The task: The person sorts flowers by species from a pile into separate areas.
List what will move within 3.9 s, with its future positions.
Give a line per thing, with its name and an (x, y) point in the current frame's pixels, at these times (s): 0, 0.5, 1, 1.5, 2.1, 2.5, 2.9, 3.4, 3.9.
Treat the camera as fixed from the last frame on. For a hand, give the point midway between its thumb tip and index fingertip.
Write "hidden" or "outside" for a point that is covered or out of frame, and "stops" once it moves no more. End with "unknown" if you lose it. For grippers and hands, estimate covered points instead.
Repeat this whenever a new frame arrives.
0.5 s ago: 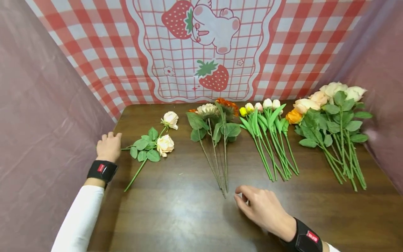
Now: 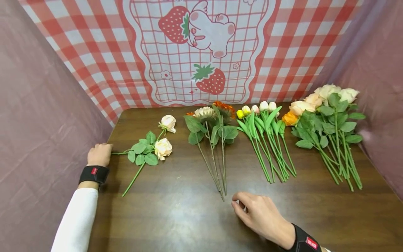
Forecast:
cream rose with large leaves: (142, 150) (145, 148) (141, 140) (163, 106) (235, 125) (306, 108) (329, 121) (326, 123) (324, 122)
left hand: (116, 151) (117, 153) (108, 149) (163, 155) (224, 182) (198, 177) (179, 176) (172, 176) (152, 163)
right hand: (237, 202) (237, 203) (232, 204) (216, 195) (222, 194) (301, 160) (341, 159) (345, 166) (324, 161)

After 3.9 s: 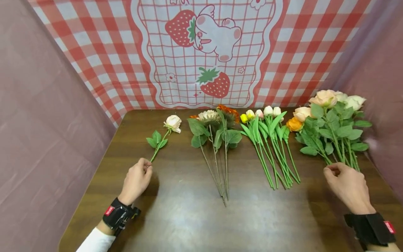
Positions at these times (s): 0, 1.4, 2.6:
cream rose with small leaves: (157, 149) (221, 145) (344, 129)
left hand: (155, 165) (225, 170) (201, 189)
right hand: (329, 168) (224, 194) (348, 156)

